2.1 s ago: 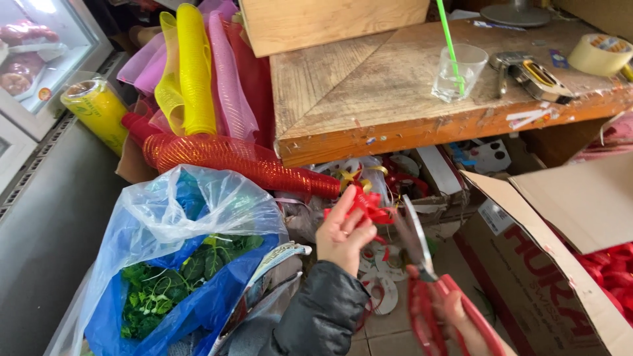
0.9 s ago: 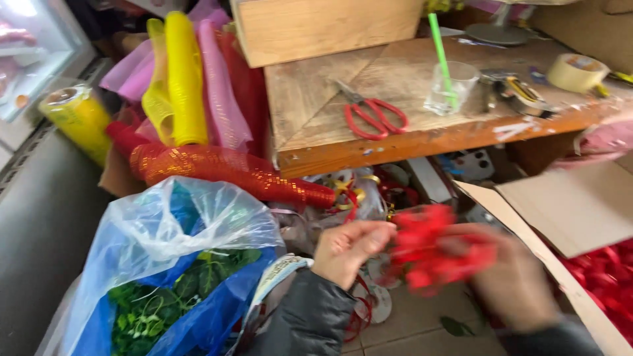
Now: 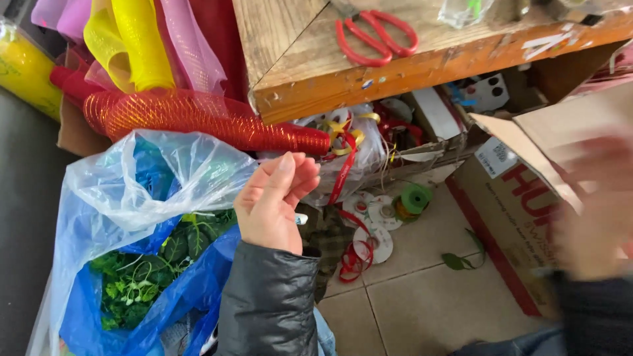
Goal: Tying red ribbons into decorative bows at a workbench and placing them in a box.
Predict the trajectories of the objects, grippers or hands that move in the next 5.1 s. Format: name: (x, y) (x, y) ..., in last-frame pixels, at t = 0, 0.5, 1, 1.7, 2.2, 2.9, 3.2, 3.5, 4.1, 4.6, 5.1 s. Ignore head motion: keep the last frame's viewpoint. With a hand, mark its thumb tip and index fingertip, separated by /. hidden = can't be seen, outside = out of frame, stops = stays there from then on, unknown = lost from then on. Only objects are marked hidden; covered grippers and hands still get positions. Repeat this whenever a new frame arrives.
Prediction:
red printed ribbon: (354, 257) (355, 253) (359, 254) (490, 237) (482, 229) (491, 224) (502, 228) (503, 229) (470, 224) (452, 229) (477, 223)
left hand: (291, 161)/(301, 156) (290, 164)/(303, 162) (312, 166)/(327, 166) (462, 246)/(467, 235) (454, 240)/(450, 234) (462, 226)/(451, 190) (460, 233)/(455, 227) (463, 243)/(461, 214) (454, 229)/(451, 225) (434, 223)/(435, 210) (457, 224)/(454, 215)
right hand: (480, 206)/(487, 192) (349, 221)/(349, 222) (377, 238)/(380, 237) (499, 166)/(496, 168) (487, 196)/(483, 185) (495, 199)/(483, 192) (507, 199)/(492, 193) (506, 204)/(488, 192) (459, 218)/(455, 210) outside (465, 232)/(451, 217)

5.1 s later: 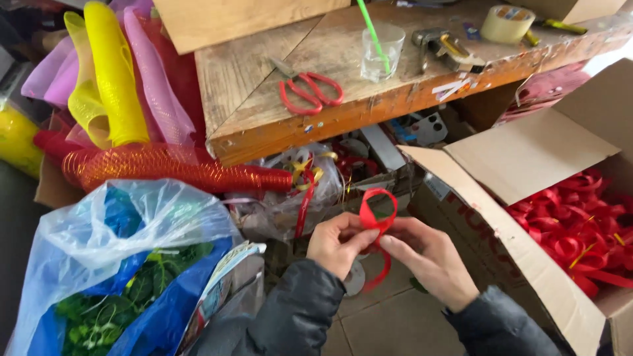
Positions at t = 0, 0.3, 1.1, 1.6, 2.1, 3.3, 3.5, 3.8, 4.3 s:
red printed ribbon: (378, 225) (359, 209) (342, 205) (388, 228) (370, 222) (372, 223) (373, 224) (372, 229) (370, 222)
left hand: (379, 233)/(379, 227) (366, 214)/(361, 210) (343, 209)/(342, 209) (385, 237)/(386, 233) (372, 229)/(370, 229) (371, 230)/(371, 226) (371, 230)/(372, 225) (368, 231)/(371, 225) (366, 224)/(369, 215)
right hand: (383, 238)/(376, 228) (337, 288)/(341, 255) (404, 217)/(396, 202) (389, 221)/(381, 222) (500, 203)/(498, 190) (397, 231)/(391, 225) (394, 234)/(390, 226) (385, 242)/(381, 234) (388, 239)/(382, 230)

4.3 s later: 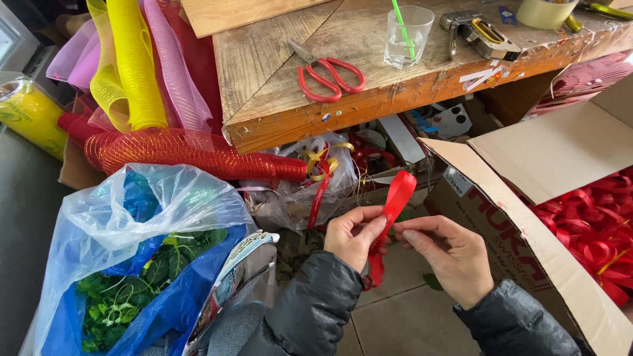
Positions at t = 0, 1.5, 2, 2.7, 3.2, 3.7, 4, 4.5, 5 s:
red printed ribbon: (389, 218) (405, 229) (424, 218) (430, 232) (420, 235) (410, 238) (408, 239) (415, 234) (405, 239)
left hand: (385, 219)/(387, 210) (399, 231)/(384, 197) (409, 241)/(382, 195) (376, 235)/(392, 234) (389, 246)/(393, 226) (393, 246)/(393, 218) (393, 246)/(393, 217) (396, 244)/(397, 214) (399, 250)/(406, 220)
right hand: (407, 236)/(401, 226) (411, 233)/(401, 220) (427, 209)/(423, 205) (432, 227)/(424, 228) (420, 232)/(413, 234) (406, 230)/(402, 234) (402, 233)/(398, 236) (418, 228)/(411, 229) (405, 235)/(397, 223)

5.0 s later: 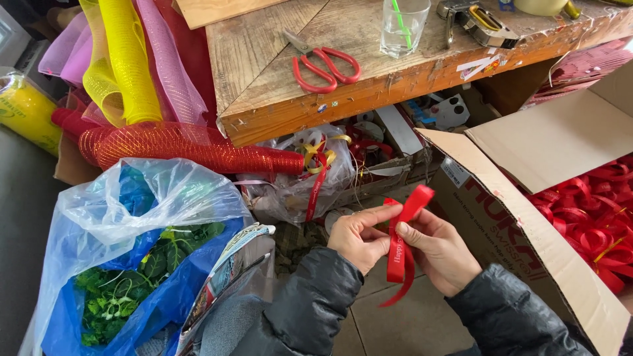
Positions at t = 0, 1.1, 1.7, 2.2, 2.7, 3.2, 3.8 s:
red printed ribbon: (401, 229) (483, 275) (442, 222) (421, 221) (422, 217) (414, 219) (411, 218)
left hand: (395, 240)/(402, 210) (399, 281)/(405, 271) (365, 235)/(373, 202) (395, 236)/(401, 212) (397, 238)/(399, 205) (403, 239)/(404, 207) (393, 237)/(403, 206)
right hand: (401, 226)/(393, 214) (485, 290)/(481, 298) (437, 226)/(442, 237) (421, 227)/(408, 226) (425, 220)/(413, 216) (417, 219)/(408, 216) (404, 224)/(399, 225)

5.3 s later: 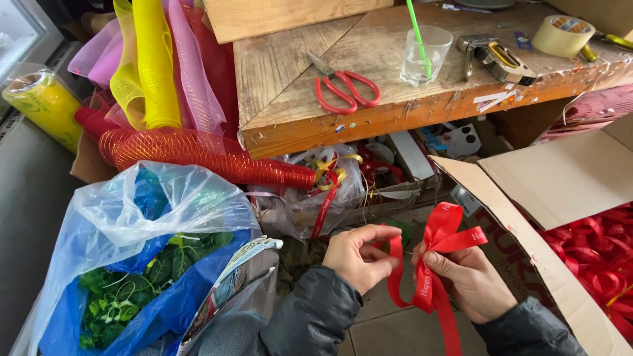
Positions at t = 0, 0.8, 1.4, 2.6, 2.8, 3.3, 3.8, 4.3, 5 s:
red printed ribbon: (431, 253) (422, 251) (424, 251) (449, 285) (459, 309) (552, 309) (461, 243) (444, 247) (440, 246)
left hand: (398, 263)/(401, 233) (397, 263)/(407, 241) (401, 261)/(405, 233) (400, 244)/(413, 236) (413, 273)/(425, 272) (379, 235)/(392, 239) (384, 247)/(386, 204) (394, 251)/(405, 233) (409, 265)/(414, 232)
right hand: (427, 252)/(416, 256) (417, 252)/(407, 247) (417, 250)/(410, 247) (448, 290)/(447, 304) (462, 328)/(452, 335) (544, 326)/(527, 333) (461, 250)/(450, 252) (441, 252)/(428, 254) (440, 249)/(428, 245)

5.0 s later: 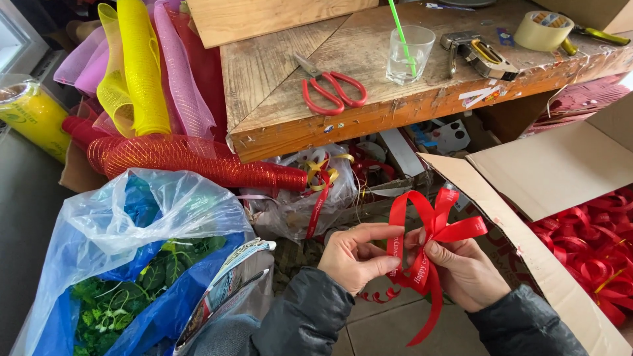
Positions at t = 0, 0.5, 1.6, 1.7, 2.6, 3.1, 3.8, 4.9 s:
red printed ribbon: (428, 242) (425, 242) (417, 245) (415, 242) (437, 247) (432, 246) (418, 245) (415, 252)
left hand: (398, 262)/(402, 230) (400, 261)/(404, 231) (391, 264)/(408, 230) (396, 266)/(405, 215) (388, 242)/(387, 244) (397, 267)/(399, 231) (399, 268)/(401, 230) (398, 272)/(404, 225)
right hand: (429, 245)/(417, 242) (427, 241)/(413, 240) (401, 251)/(396, 241) (405, 244)/(404, 254) (433, 248)/(425, 253) (428, 244)/(420, 254) (413, 246)/(405, 247) (405, 246)/(401, 246)

